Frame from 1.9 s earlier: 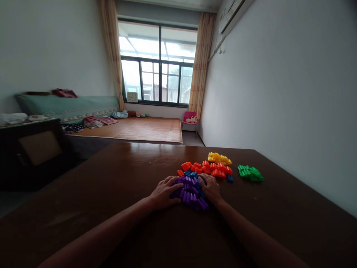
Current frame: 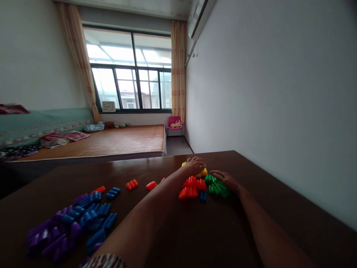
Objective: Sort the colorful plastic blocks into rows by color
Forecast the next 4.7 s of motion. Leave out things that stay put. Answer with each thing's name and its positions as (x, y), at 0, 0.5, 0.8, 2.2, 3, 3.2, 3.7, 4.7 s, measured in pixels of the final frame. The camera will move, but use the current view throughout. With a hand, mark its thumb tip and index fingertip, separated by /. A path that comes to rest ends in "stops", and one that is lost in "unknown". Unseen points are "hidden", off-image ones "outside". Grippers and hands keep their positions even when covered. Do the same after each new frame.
pile of colorful plastic blocks: (195, 188) (187, 191) (164, 203) (77, 247) (48, 249) (33, 261) (47, 247) (75, 236)
left hand: (206, 167)/(206, 166) (198, 180)/(197, 180) (181, 191)/(182, 188) outside (54, 255)/(73, 244) outside outside/(71, 265) (23, 219)/(41, 207)
right hand: (215, 175)/(211, 173) (205, 177)/(203, 177) (191, 181)/(190, 182) (164, 164)/(167, 163) (91, 194)/(96, 189) (132, 227)/(138, 197) (88, 227)/(97, 209) (125, 211)/(129, 203)

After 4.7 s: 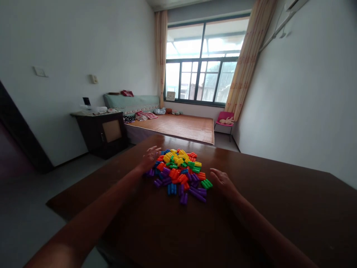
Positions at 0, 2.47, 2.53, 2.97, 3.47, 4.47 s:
pile of colorful plastic blocks: (177, 173) (195, 192) (195, 193) (201, 194) (207, 190) (205, 178)
right hand: (212, 173)/(209, 170) (222, 177)/(221, 173) (222, 177)/(221, 173) (229, 175)/(225, 174) (230, 176)/(226, 174) (235, 241)/(222, 207)

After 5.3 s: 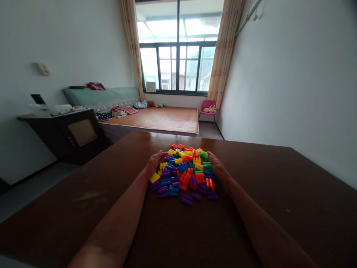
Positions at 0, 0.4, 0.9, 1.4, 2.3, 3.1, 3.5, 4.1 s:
orange plastic block: (200, 177) (200, 177) (231, 164) (230, 159) (231, 151) stops
orange plastic block: hidden hidden hidden hidden hidden (248, 153) (243, 158) (237, 153)

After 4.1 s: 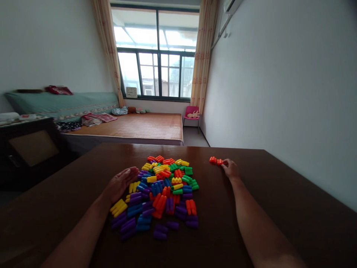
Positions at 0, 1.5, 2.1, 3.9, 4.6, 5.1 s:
orange plastic block: hidden (200, 155) (227, 163) (223, 163) stops
right hand: (222, 164)/(223, 163) (202, 157)/(205, 155) (230, 164)/(230, 160) unknown

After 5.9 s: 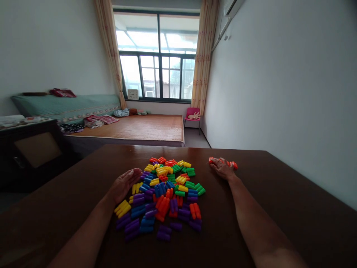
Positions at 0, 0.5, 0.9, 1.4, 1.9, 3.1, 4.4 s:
orange plastic block: hidden (170, 163) (170, 163) (169, 163) (215, 155) (210, 159) (210, 159)
left hand: (134, 174)/(137, 171) (134, 173)/(137, 171) (134, 173)/(138, 171) (135, 173)/(138, 171) (135, 173)/(138, 171) (146, 182)/(148, 179) (142, 175)/(142, 174)
right hand: (212, 164)/(211, 160) (229, 161)/(228, 157) (223, 159)/(222, 155) (169, 165)/(166, 161) (213, 155)/(216, 155) (165, 179)/(165, 177) unknown

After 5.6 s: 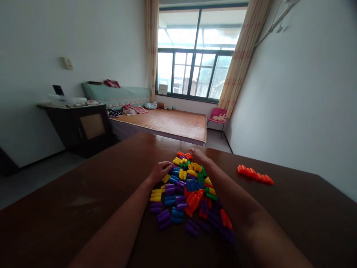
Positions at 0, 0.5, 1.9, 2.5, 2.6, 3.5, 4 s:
orange plastic block: (189, 156) (195, 158) (247, 177) (247, 177) (247, 177) (247, 177) hidden
orange plastic block: hidden hidden hidden hidden (213, 177) (257, 182) hidden
right hand: (192, 158)/(187, 152) (199, 158)/(197, 156) (217, 179)/(213, 175) (211, 182)/(207, 176) (213, 179)/(210, 175) (261, 187)/(261, 184) (225, 177)/(222, 176)

